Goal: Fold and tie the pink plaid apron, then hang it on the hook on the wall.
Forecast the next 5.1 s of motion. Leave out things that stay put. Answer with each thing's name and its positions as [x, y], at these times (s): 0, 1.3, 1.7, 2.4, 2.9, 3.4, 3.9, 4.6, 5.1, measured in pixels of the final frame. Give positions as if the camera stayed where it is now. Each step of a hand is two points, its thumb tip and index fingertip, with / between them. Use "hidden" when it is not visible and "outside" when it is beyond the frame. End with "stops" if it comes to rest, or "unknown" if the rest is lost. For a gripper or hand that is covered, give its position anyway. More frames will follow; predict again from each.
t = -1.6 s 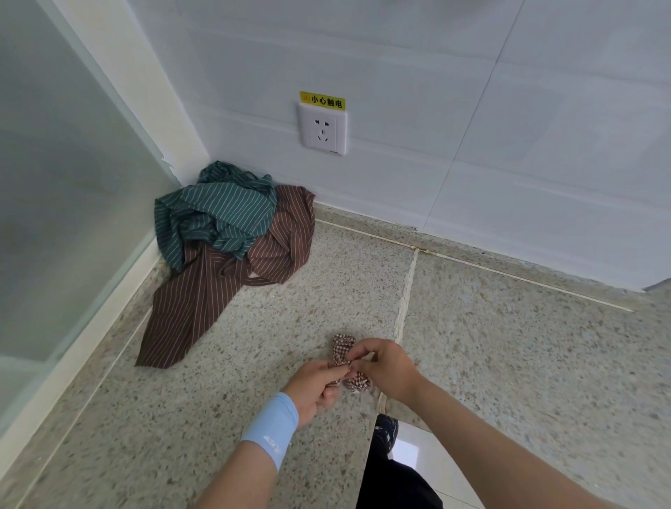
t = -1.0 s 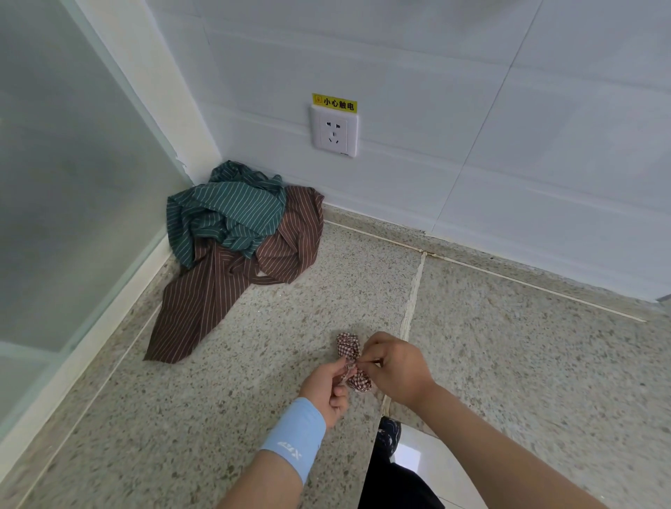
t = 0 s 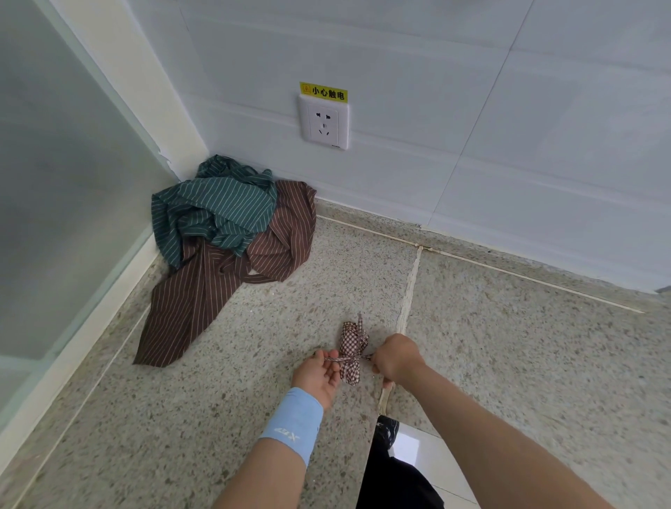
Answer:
pink plaid apron: [351, 352] [457, 299] outside outside outside [633, 234] [633, 234] [481, 341] [545, 300]
left hand: [319, 352]/[335, 356] [473, 353]/[455, 288] outside unknown
right hand: [379, 358]/[376, 366] [474, 287]/[483, 314] outside unknown

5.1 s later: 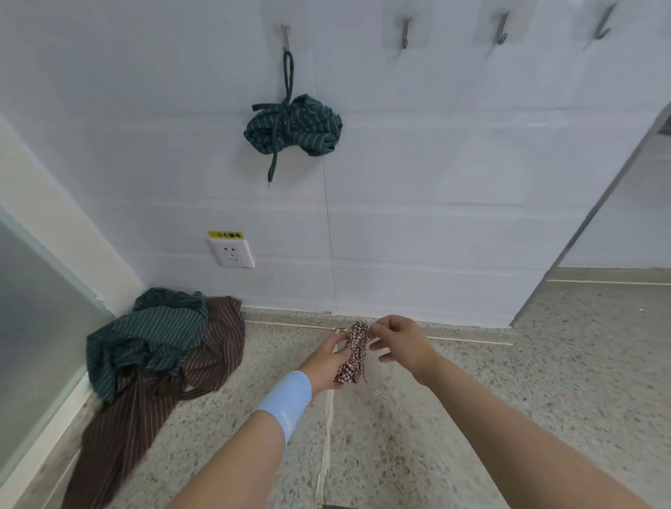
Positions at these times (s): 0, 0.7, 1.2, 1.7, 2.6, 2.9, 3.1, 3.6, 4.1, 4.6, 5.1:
pink plaid apron: [353, 354] [358, 308] [256, 450] [219, 490] [233, 449] [228, 449] [231, 455] [237, 458] [251, 437] [250, 430] [253, 418]
left hand: [351, 349]/[351, 335] [353, 305]/[363, 299] [278, 362]/[286, 350] [247, 403]/[259, 401] [269, 450]/[253, 435] [263, 449]/[254, 439] [259, 454]/[248, 452] [269, 454]/[268, 455] [273, 446]/[274, 449] [266, 439]/[272, 435] [266, 434]/[271, 432]
right hand: [373, 327]/[376, 337] [358, 290]/[370, 298] [292, 367]/[305, 400] [323, 344]/[316, 365] [261, 439]/[263, 445] [265, 437]/[275, 439] [279, 445]/[281, 433] [278, 446]/[277, 439] [283, 451]/[277, 449] [279, 434]/[274, 434] [282, 436]/[277, 437]

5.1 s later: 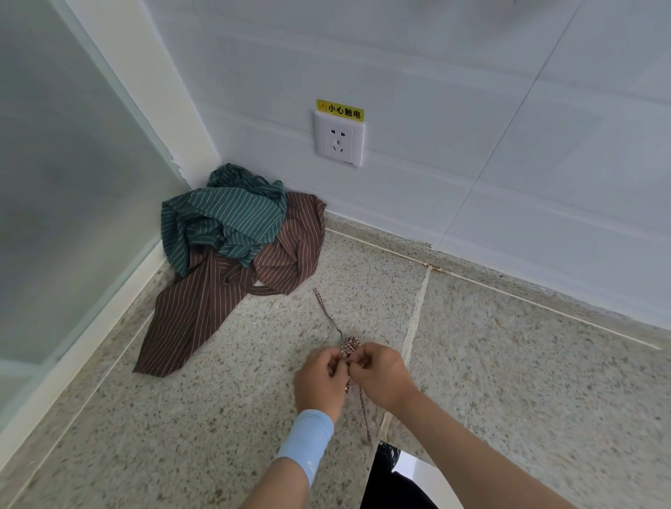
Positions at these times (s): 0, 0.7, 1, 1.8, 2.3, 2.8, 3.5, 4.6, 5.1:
pink plaid apron: [349, 359] [344, 371] [349, 376] [342, 386] [348, 370] [337, 399] [349, 401] [371, 374] [370, 390]
left hand: [339, 360]/[345, 361] [344, 372]/[346, 375] [341, 383]/[344, 383] [328, 371]/[328, 372] [330, 376]/[339, 375] [303, 383]/[314, 396] [327, 396]/[327, 398] [373, 365]/[374, 376] [368, 366]/[371, 379]
right hand: [356, 368]/[352, 368] [342, 373]/[343, 372] [361, 359]/[359, 356] [343, 375]/[342, 378] [362, 357]/[367, 364] [401, 358]/[397, 371] [366, 410]/[368, 407] [377, 360]/[382, 364] [375, 357]/[369, 370]

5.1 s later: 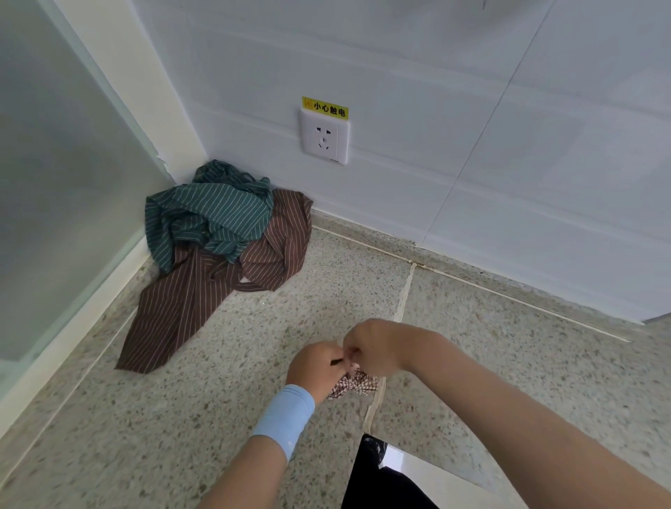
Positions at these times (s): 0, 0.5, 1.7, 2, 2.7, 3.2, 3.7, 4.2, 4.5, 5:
pink plaid apron: [353, 382] [344, 377] [346, 360] [341, 365] [346, 358] [346, 350] [353, 328] [445, 307] [609, 241] outside
left hand: [352, 360]/[355, 372] [341, 353]/[346, 354] [327, 363]/[336, 372] [317, 359]/[327, 363] [320, 358]/[324, 366] [337, 333]/[347, 337] [355, 351]/[340, 328] [424, 322]/[442, 293] [583, 210]/[593, 182] unknown
right hand: [359, 350]/[353, 363] [348, 367]/[352, 368] [369, 357]/[368, 364] [362, 361]/[369, 366] [365, 369]/[367, 369] [378, 350]/[374, 364] [356, 364]/[359, 373] [494, 308]/[466, 275] outside unknown

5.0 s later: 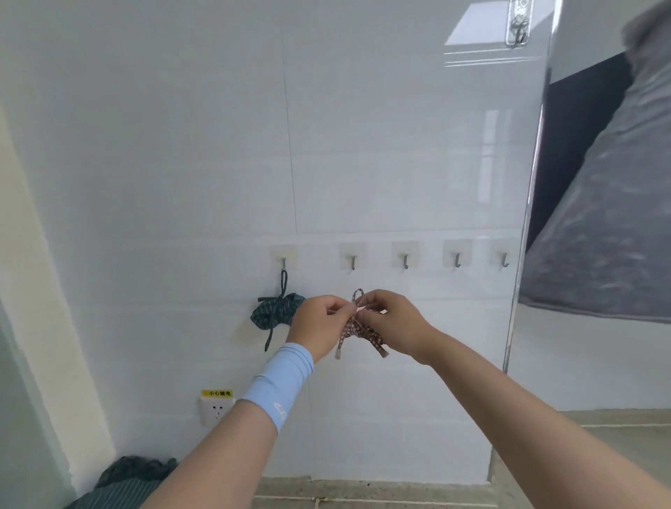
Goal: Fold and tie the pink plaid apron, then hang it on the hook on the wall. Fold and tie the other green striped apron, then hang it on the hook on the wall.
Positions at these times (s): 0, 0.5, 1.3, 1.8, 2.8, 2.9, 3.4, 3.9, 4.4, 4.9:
pink plaid apron: [358, 327] [358, 287] [351, 304] [360, 309] stops
green striped apron: [126, 485] [126, 485] [126, 485] [126, 485] [108, 494] [110, 503] outside outside outside outside
left hand: [354, 305]/[356, 313] [348, 269]/[351, 280] [342, 294]/[339, 285] [258, 359]/[263, 356] outside/[105, 482] outside/[118, 481] outside outside outside outside/[32, 482]
right hand: [362, 312]/[357, 310] [359, 265]/[358, 283] [365, 289]/[367, 290] [279, 372]/[270, 371] outside outside outside outside outside/[152, 479] [128, 459]/[123, 465]

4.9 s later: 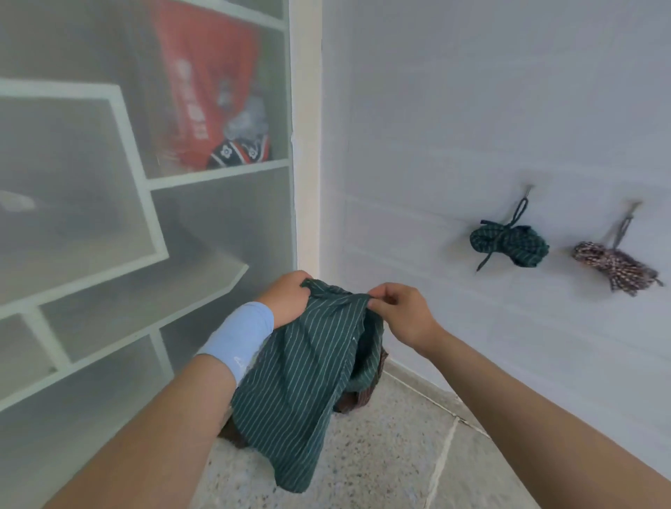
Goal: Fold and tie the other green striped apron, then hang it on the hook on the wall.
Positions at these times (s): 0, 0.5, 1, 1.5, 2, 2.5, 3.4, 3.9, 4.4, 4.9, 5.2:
green striped apron: [312, 369] [387, 464] [341, 480] outside [387, 487] [395, 456] outside [367, 471] [360, 418] [358, 428] [358, 463]
left hand: [305, 287]/[316, 288] [352, 311]/[364, 322] [351, 326]/[363, 330] [445, 384]/[408, 336] [402, 306]/[372, 322] [321, 306]/[289, 322] [314, 366]/[312, 374] [312, 351]/[326, 346] [327, 351]/[325, 343] [321, 374]/[328, 367] [319, 415]/[322, 418]
right hand: [371, 302]/[368, 305] [382, 308]/[389, 303] [457, 325]/[459, 330] [415, 277]/[405, 292] [423, 337]/[425, 277] [394, 292]/[414, 326] [463, 357]/[453, 389] [433, 353]/[445, 369] [405, 347]/[405, 355] [397, 385]/[388, 389] [402, 434]/[395, 425]

